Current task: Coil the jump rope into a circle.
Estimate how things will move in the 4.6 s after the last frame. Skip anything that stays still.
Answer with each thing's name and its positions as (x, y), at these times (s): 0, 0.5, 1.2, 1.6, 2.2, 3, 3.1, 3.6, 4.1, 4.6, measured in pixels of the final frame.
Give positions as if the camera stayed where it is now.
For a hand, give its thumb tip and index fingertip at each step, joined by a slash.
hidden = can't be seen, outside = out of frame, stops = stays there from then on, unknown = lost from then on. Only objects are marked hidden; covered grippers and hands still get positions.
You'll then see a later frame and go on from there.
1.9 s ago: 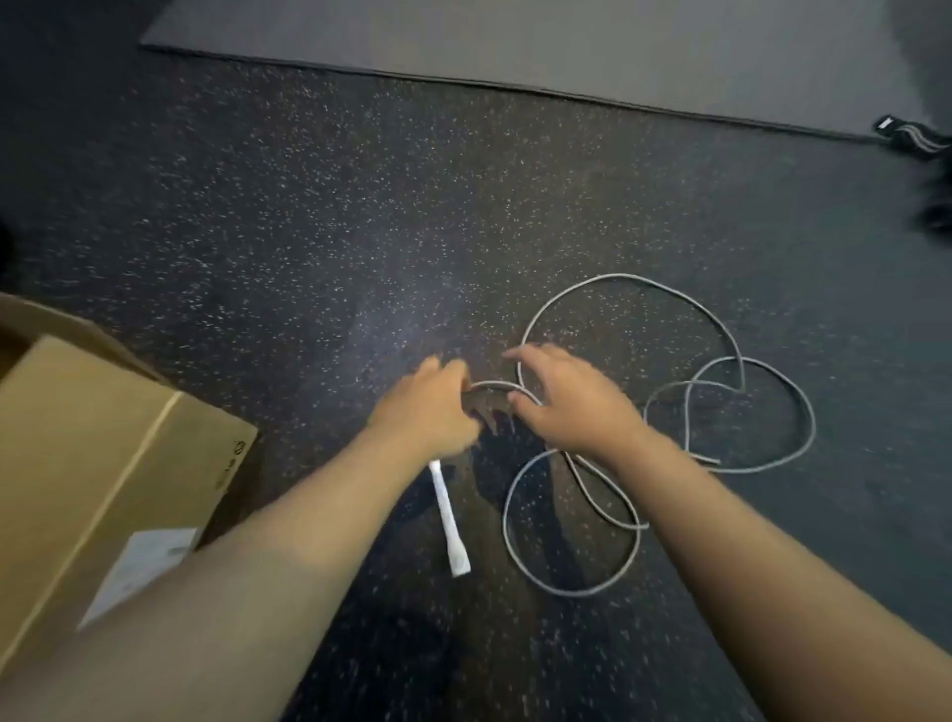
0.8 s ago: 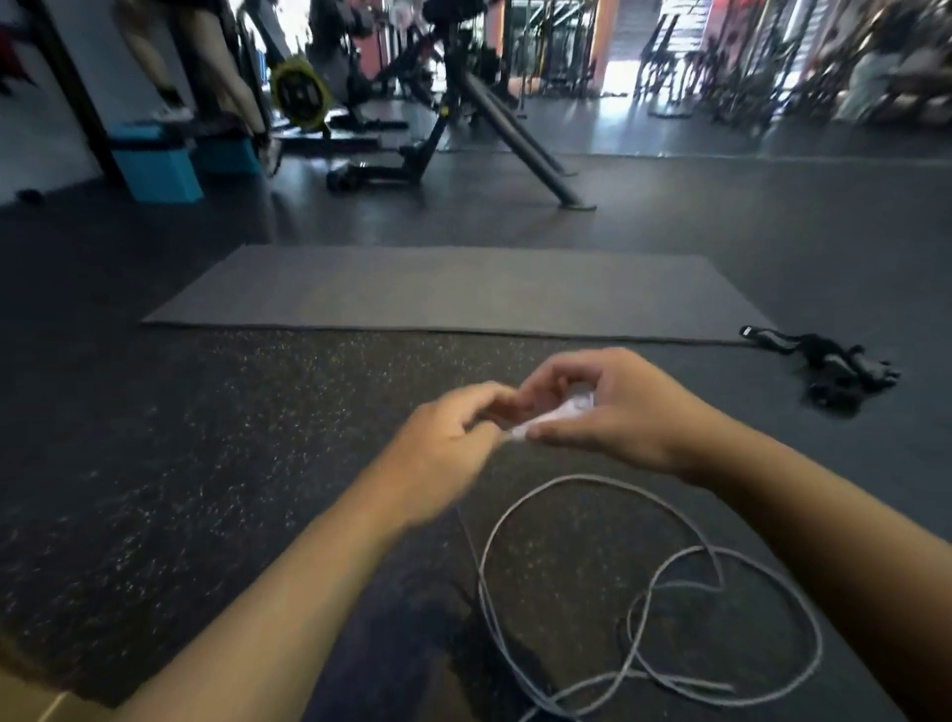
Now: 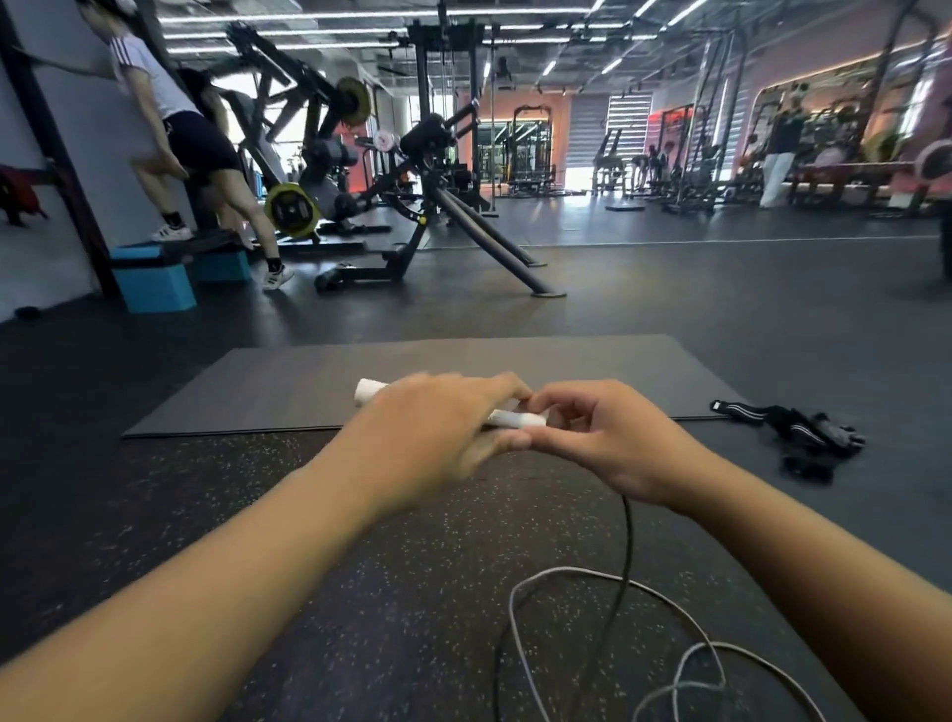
gray jump rope with white handle: (595, 514) (593, 431) (550, 347) (548, 392) (526, 364) (521, 377) (529, 394) (520, 409) (484, 276) (499, 311)
left hand: (523, 425)/(528, 381) (445, 339)/(466, 324) (412, 294)/(348, 248) (557, 376)/(540, 351) (373, 210)/(436, 260) (439, 320)/(384, 246) (513, 345)/(514, 236) (543, 294)/(515, 340) (360, 219)/(400, 239) (441, 335)/(464, 340)
right hand: (517, 437)/(524, 438) (599, 411)/(611, 449) (536, 339)/(548, 363) (522, 346)/(533, 328) (602, 341)/(612, 383) (551, 319)/(568, 369) (549, 319)/(570, 365) (612, 310)/(657, 368) (597, 357)/(557, 385) (548, 306)/(536, 330)

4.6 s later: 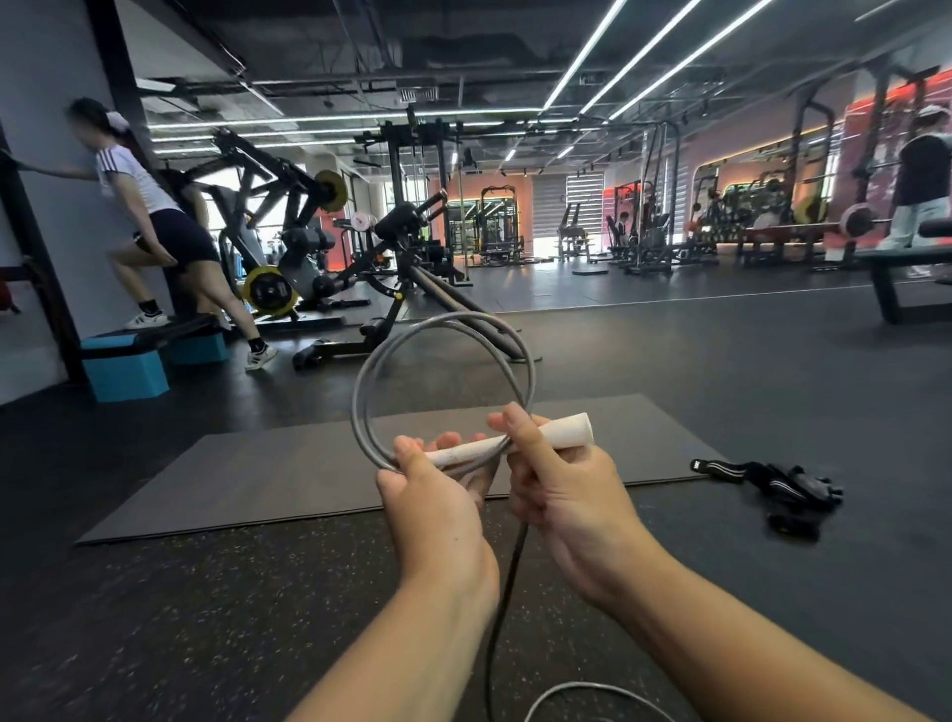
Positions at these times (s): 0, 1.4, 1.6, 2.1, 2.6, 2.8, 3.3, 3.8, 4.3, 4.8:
gray jump rope with white handle: (461, 417) (527, 517) (530, 545) (470, 525) (462, 431) (488, 357) (464, 330) (526, 411) (527, 474) (548, 491)
left hand: (407, 440)/(430, 444) (453, 421)/(457, 390) (518, 447)/(515, 425) (459, 488)/(424, 483) (406, 383)/(401, 410) (429, 328)/(439, 347) (458, 349)/(511, 338) (505, 373)/(523, 272) (507, 383)/(517, 344) (487, 403)/(520, 367)
right hand: (506, 414)/(498, 434) (516, 456)/(537, 478) (514, 460)/(544, 479) (632, 433)/(690, 460) (644, 381)/(634, 408) (587, 331)/(540, 367) (503, 352)/(486, 369) (525, 385)/(544, 395) (505, 387)/(541, 417) (508, 428)/(516, 435)

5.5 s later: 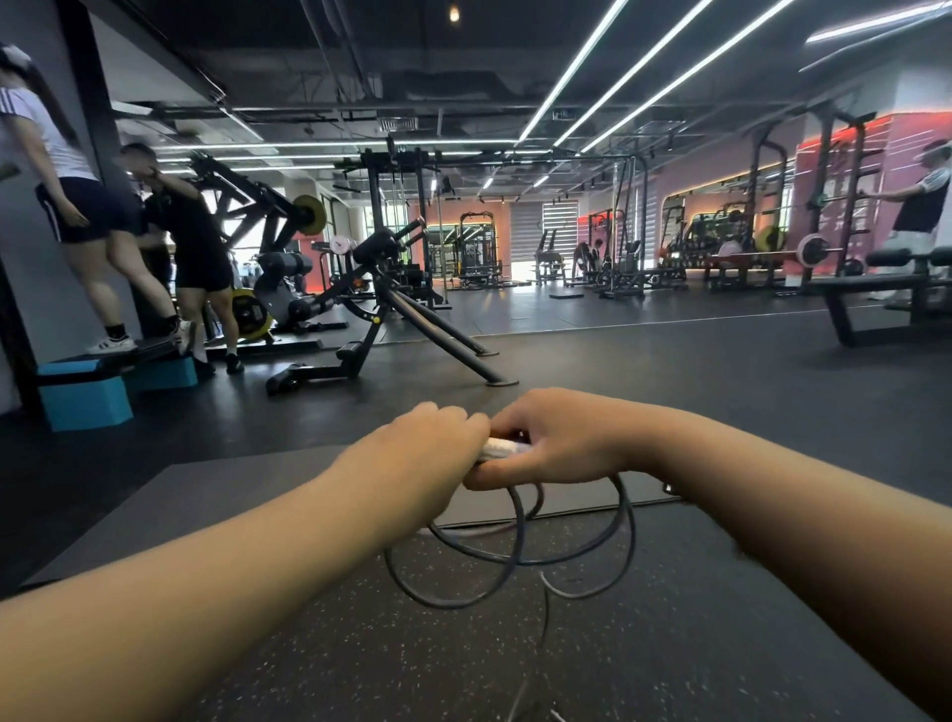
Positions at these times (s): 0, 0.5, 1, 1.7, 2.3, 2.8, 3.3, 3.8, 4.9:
gray jump rope with white handle: (506, 529) (408, 456) (438, 401) (429, 386) (467, 439) (477, 465) (453, 431) (437, 337) (517, 485)
left hand: (442, 446)/(469, 446) (344, 400)/(345, 413) (386, 386)/(394, 408) (429, 430)/(433, 430) (446, 418)/(408, 389) (450, 383)/(468, 389) (383, 320)/(376, 372) (336, 327)/(384, 351) (490, 405)/(543, 342)
right hand: (467, 470)/(511, 473) (600, 418)/(662, 432) (559, 366)/(531, 386) (469, 360)/(454, 400) (473, 355)/(500, 390) (483, 357)/(521, 394) (549, 408)/(551, 426) (485, 485)/(472, 452) (504, 428)/(515, 428)

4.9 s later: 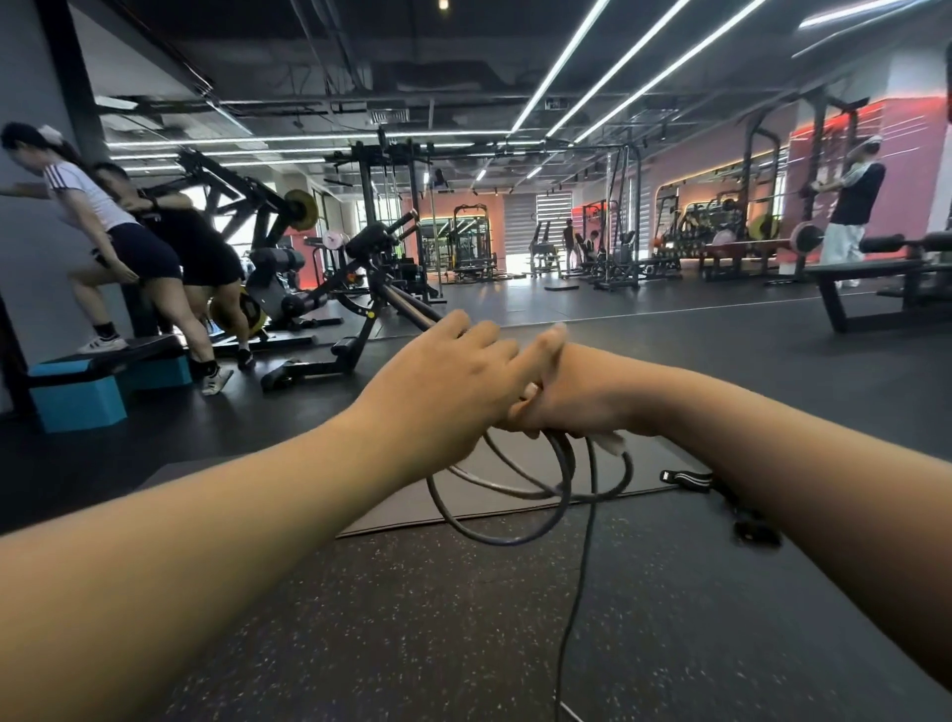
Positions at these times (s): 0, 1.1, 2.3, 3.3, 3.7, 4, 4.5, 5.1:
gray jump rope with white handle: (513, 476) (466, 499) (439, 304) (482, 486) (497, 493) (502, 495) (502, 520) (493, 515)
left hand: (484, 396)/(537, 331) (494, 450)/(456, 451) (403, 293)/(436, 329) (505, 438)/(503, 415) (489, 408)/(475, 424) (491, 425)/(529, 358) (494, 436)/(502, 412) (513, 428)/(515, 421)
right hand: (499, 420)/(510, 419) (507, 418)/(554, 437) (477, 341)/(446, 353) (510, 455)/(542, 445) (489, 413)/(491, 354) (500, 430)/(498, 303) (502, 466)/(482, 323) (477, 473)/(483, 312)

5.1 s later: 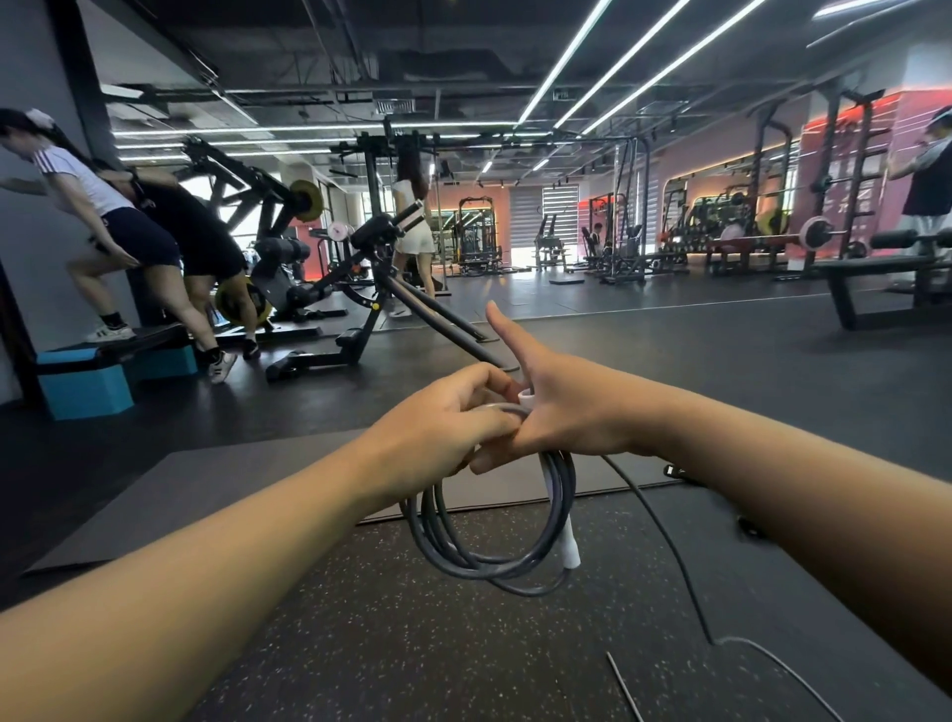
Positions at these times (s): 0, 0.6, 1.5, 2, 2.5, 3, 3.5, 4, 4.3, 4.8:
gray jump rope with white handle: (498, 503) (490, 501) (441, 355) (436, 369) (463, 408) (460, 500) (408, 322) (401, 258) (421, 291) (458, 389)
left hand: (519, 416)/(522, 409) (527, 389)/(528, 397) (352, 325)/(369, 341) (347, 362)/(370, 373) (405, 368)/(382, 276) (504, 418)/(467, 426) (288, 225)/(311, 288) (265, 244)/(331, 279) (340, 306)/(392, 332) (421, 382)/(271, 268)
right hand: (482, 461)/(490, 299) (479, 447)/(492, 293) (507, 356)/(498, 370) (470, 344)/(458, 400) (464, 347)/(492, 386) (487, 407)/(509, 414) (602, 368)/(634, 403) (513, 415)/(492, 418) (442, 331)/(448, 350) (467, 360)/(497, 401)

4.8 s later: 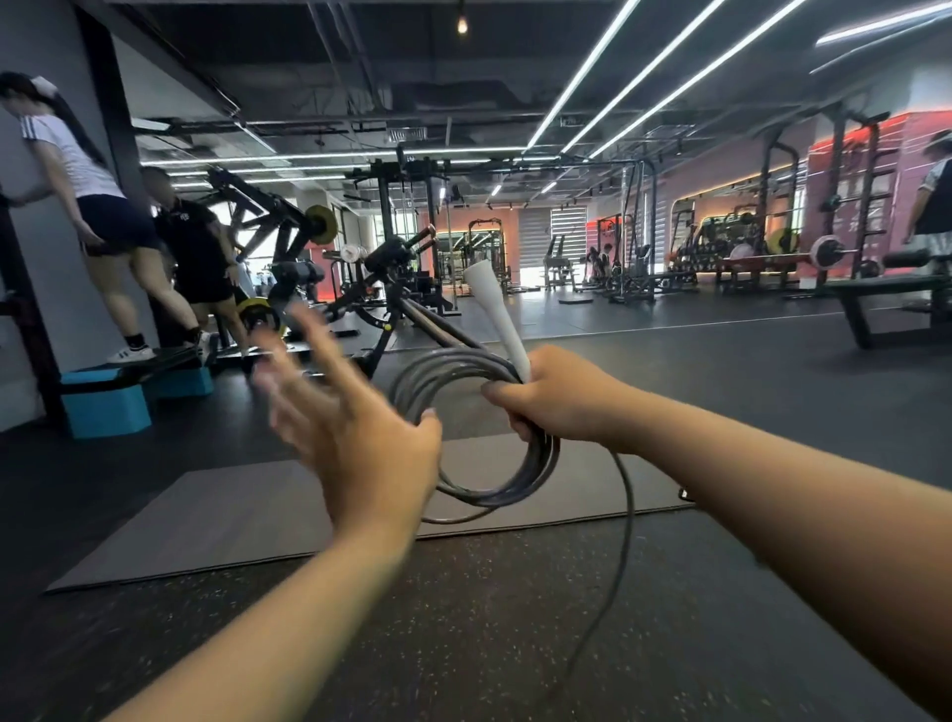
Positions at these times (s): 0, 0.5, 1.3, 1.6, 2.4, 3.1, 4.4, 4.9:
gray jump rope with white handle: (479, 417) (498, 485) (427, 400) (469, 348) (453, 324) (494, 477) (471, 506) (417, 531)
left hand: (444, 410)/(309, 305) (483, 420)/(484, 418) (369, 383)/(376, 391) (419, 384)/(426, 371) (476, 372)/(457, 390) (516, 413)/(512, 412) (459, 361)/(460, 398) (423, 482)/(425, 488)
right hand: (488, 389)/(517, 428) (494, 439)/(511, 444) (590, 364)/(578, 406) (601, 327)/(495, 380) (496, 350)/(488, 383) (530, 413)/(543, 411) (469, 411)/(489, 425) (412, 432)/(444, 438)

